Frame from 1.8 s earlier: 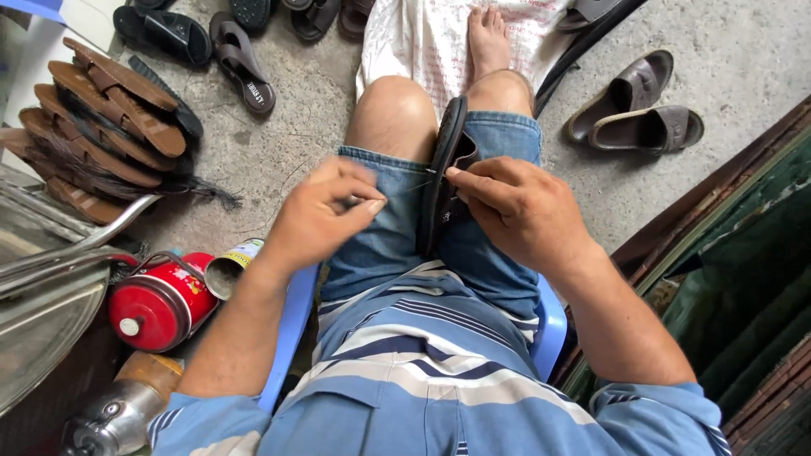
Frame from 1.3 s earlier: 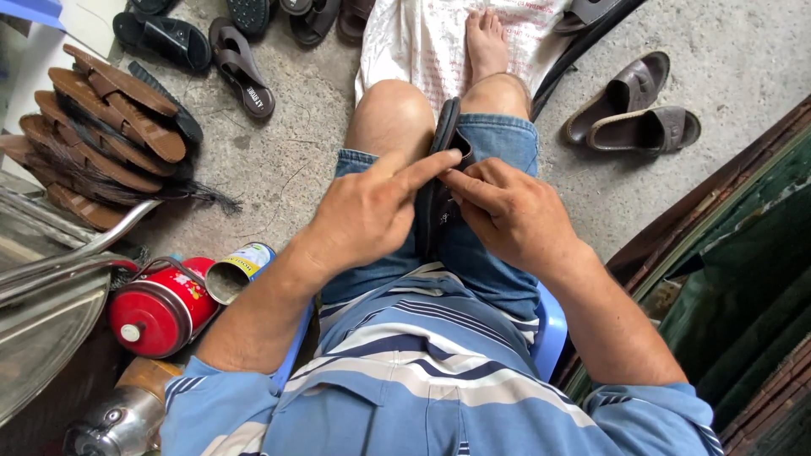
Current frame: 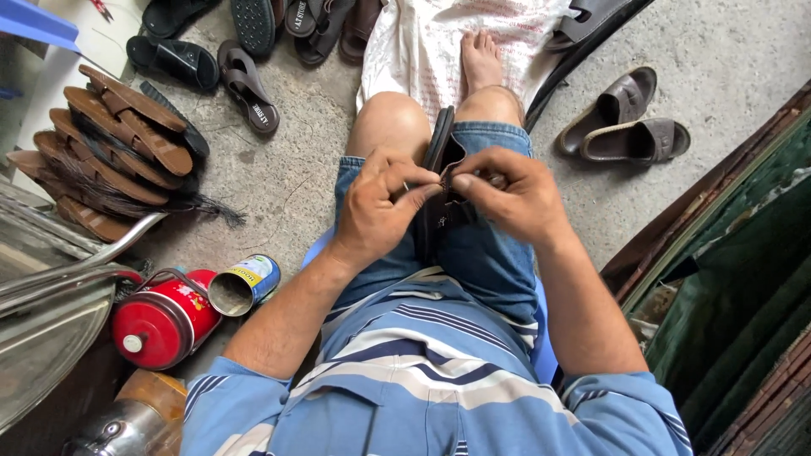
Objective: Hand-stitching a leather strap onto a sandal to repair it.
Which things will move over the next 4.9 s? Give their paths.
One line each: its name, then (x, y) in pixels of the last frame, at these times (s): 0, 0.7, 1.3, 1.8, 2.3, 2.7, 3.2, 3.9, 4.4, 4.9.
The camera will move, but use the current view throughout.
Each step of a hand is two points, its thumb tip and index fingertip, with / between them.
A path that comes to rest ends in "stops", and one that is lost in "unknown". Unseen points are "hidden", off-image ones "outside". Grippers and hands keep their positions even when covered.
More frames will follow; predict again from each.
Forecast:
stitching awl with pale handle: (400, 190) (398, 183) (395, 180) (338, 171) (317, 181) (303, 188) (394, 203) (403, 192) (384, 183) (388, 183)
thin stitching thread: (428, 185) (434, 180) (447, 174) (437, 173) (430, 177) (438, 174) hidden hidden hidden hidden
left hand: (436, 185)/(435, 175) (425, 171)/(426, 169) (428, 204)/(430, 202) (389, 195)/(401, 186) (417, 207)/(414, 164) (307, 151)/(325, 145) (427, 197)/(419, 168) (427, 199)/(432, 180) (415, 182)/(413, 171) (437, 190)/(448, 147)
right hand: (455, 182)/(455, 172) (440, 190)/(444, 153) (466, 191)/(467, 182) (461, 179)/(453, 161) (447, 158)/(440, 152) (468, 197)/(458, 154) (467, 185)/(437, 166) (459, 184)/(439, 169) (459, 184)/(441, 172) (528, 186)/(494, 153)

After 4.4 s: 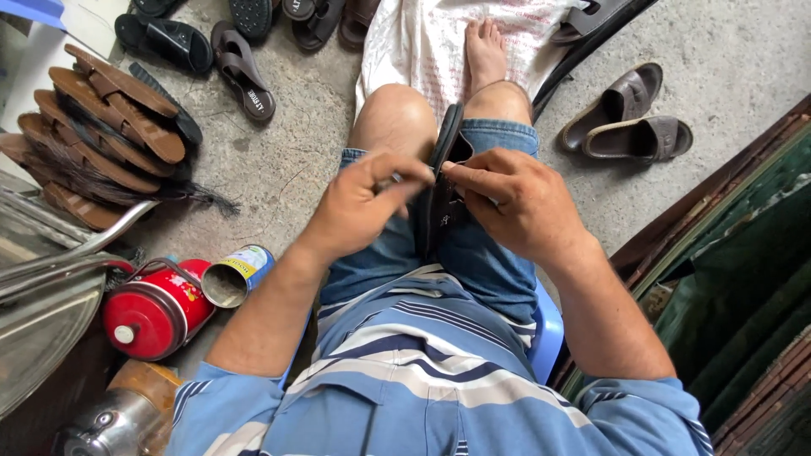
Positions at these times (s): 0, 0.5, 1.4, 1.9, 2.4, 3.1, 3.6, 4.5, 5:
stitching awl with pale handle: (387, 185) (391, 185) (400, 186) (396, 198) hidden hidden (392, 201) (352, 193) (415, 158)
left hand: (419, 185)/(417, 173) (442, 194)/(454, 149) (429, 182)/(433, 177) (419, 196)/(424, 182) (393, 213)/(408, 219) (334, 136)/(355, 136) (428, 195)/(425, 162) (379, 190)/(386, 180) (419, 176)/(431, 144)
right hand: (464, 187)/(446, 175) (536, 192)/(502, 157) (455, 187)/(452, 196) (613, 123)/(612, 113) (463, 153)/(457, 150) (473, 194)/(466, 144) (470, 178)/(451, 162) (476, 177)/(458, 171) (468, 178)/(452, 162)

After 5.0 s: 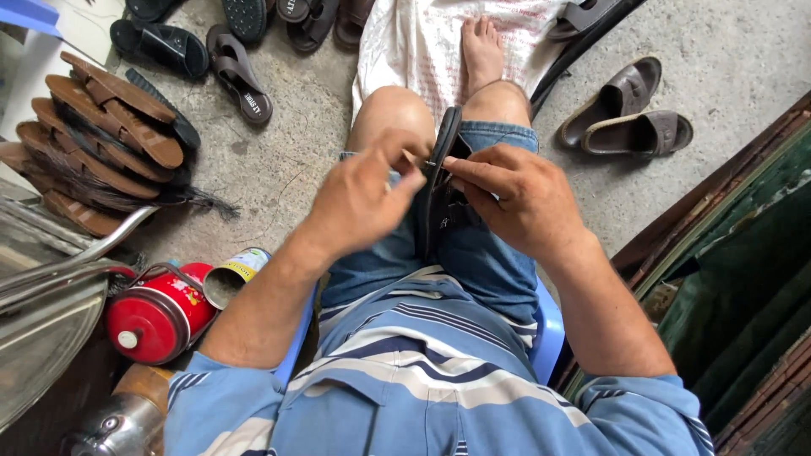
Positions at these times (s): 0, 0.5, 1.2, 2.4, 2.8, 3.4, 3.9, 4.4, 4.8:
stitching awl with pale handle: (408, 162) (401, 169) (392, 178) hidden hidden (393, 209) (405, 190) (385, 189) hidden
left hand: (413, 181)/(424, 148) (458, 198)/(460, 151) (427, 202)/(433, 195) (423, 190)/(432, 156) (283, 119)/(292, 127) (430, 191)/(426, 166) (437, 197)/(440, 174) (411, 186)/(413, 177) (417, 178)/(456, 149)
right hand: (462, 180)/(445, 165) (528, 189)/(493, 154) (445, 181)/(447, 169) (464, 162)/(461, 153) (488, 202)/(476, 156) (472, 179)/(444, 161) (462, 179)/(447, 169) (461, 182)/(446, 166) (467, 186)/(445, 164)

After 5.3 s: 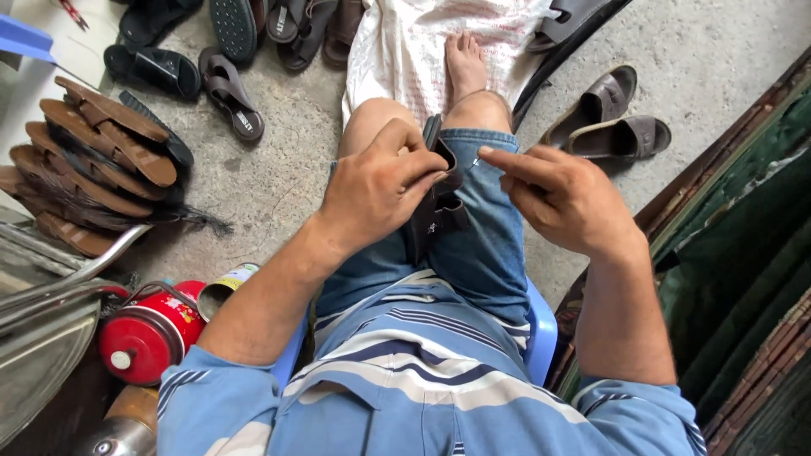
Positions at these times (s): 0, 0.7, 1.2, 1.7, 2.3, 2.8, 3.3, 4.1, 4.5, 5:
dark brown leather sandal with black sole: (437, 190) (427, 185) (431, 188) (430, 186) (421, 191) (415, 213) (405, 207) (405, 197) stops
stitching awl with pale handle: hidden (377, 166) hidden hidden hidden hidden (368, 229) (377, 240) (367, 227) (353, 209)
thin stitching thread: hidden hidden (434, 179) (426, 185) (419, 207) (415, 222) hidden hidden hidden hidden
left hand: (445, 172)/(446, 165) (411, 187)/(419, 184) (385, 182)/(393, 165) (412, 207)/(410, 156) (418, 205)/(413, 148) (346, 225)/(346, 197) (397, 234)/(383, 211) (395, 227)/(394, 215) (372, 229)/(376, 220) (378, 212)/(379, 196)
right hand: (513, 180)/(485, 155) (432, 188)/(433, 179) (473, 164)/(477, 160) (449, 158)/(441, 150) (429, 186)/(425, 180) (459, 238)/(453, 231) (438, 228)/(417, 219) (436, 221)/(402, 205) (423, 215)/(403, 203) (417, 217)/(399, 203)

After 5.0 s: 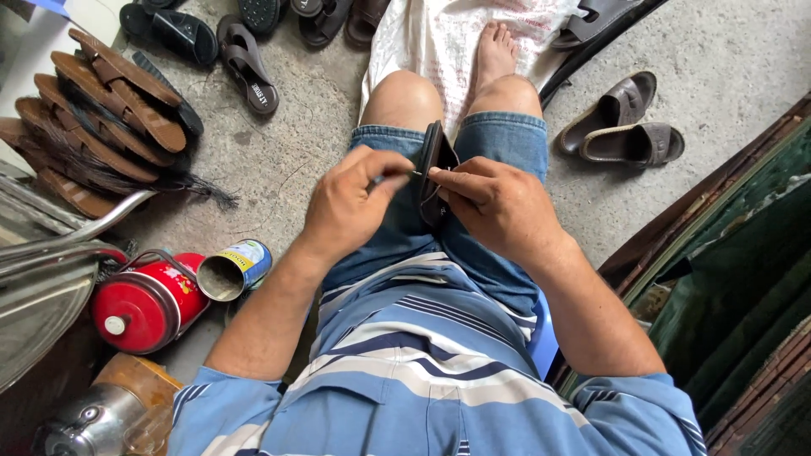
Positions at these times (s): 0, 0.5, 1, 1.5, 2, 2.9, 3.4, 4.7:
stitching awl with pale handle: (384, 176) (382, 179) (381, 182) (379, 185) (333, 167) (257, 139) (393, 212) (379, 177)
thin stitching thread: hidden (474, 190) (449, 185) (436, 195) (433, 197) (432, 192) hidden hidden
left hand: (408, 182)/(412, 165) (435, 195)/(449, 160) (438, 182)/(443, 171) (408, 207)/(417, 201) (392, 207)/(401, 206) (334, 144)/(332, 144) (423, 196)/(418, 174) (404, 182)/(407, 165)
right hand: (447, 191)/(431, 175) (531, 200)/(495, 168) (452, 185)/(445, 169) (462, 189)/(462, 184) (453, 182)/(445, 173) (471, 187)/(448, 167) (470, 183)/(434, 166) (455, 189)/(436, 176)

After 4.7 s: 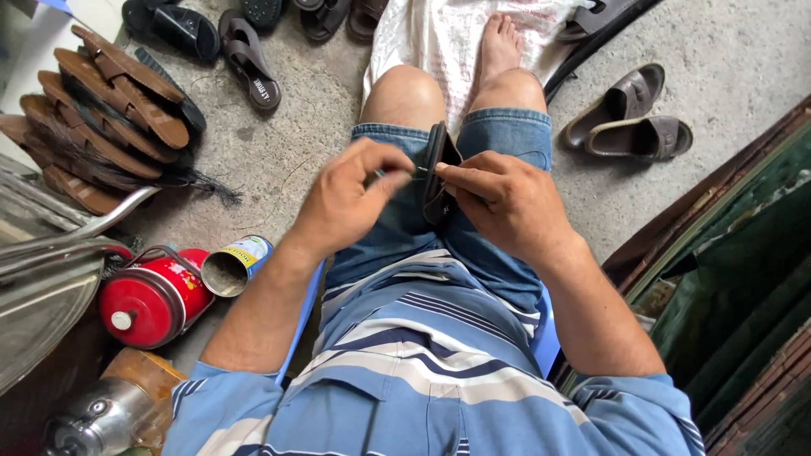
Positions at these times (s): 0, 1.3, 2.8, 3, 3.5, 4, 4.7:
stitching awl with pale handle: (381, 174) (413, 169) hidden hidden (401, 207) stops
left hand: (407, 179)/(410, 162) (431, 170)/(440, 163) (406, 188)/(426, 165) (341, 164)/(367, 152) (434, 199)/(426, 168) (434, 198)/(435, 175) (410, 186)/(417, 180)
right hand: (458, 187)/(439, 173) (467, 182)/(453, 171) (461, 172)/(452, 165) (473, 196)/(465, 147) (476, 181)/(447, 166) (471, 186)/(442, 166) (460, 181)/(447, 170)

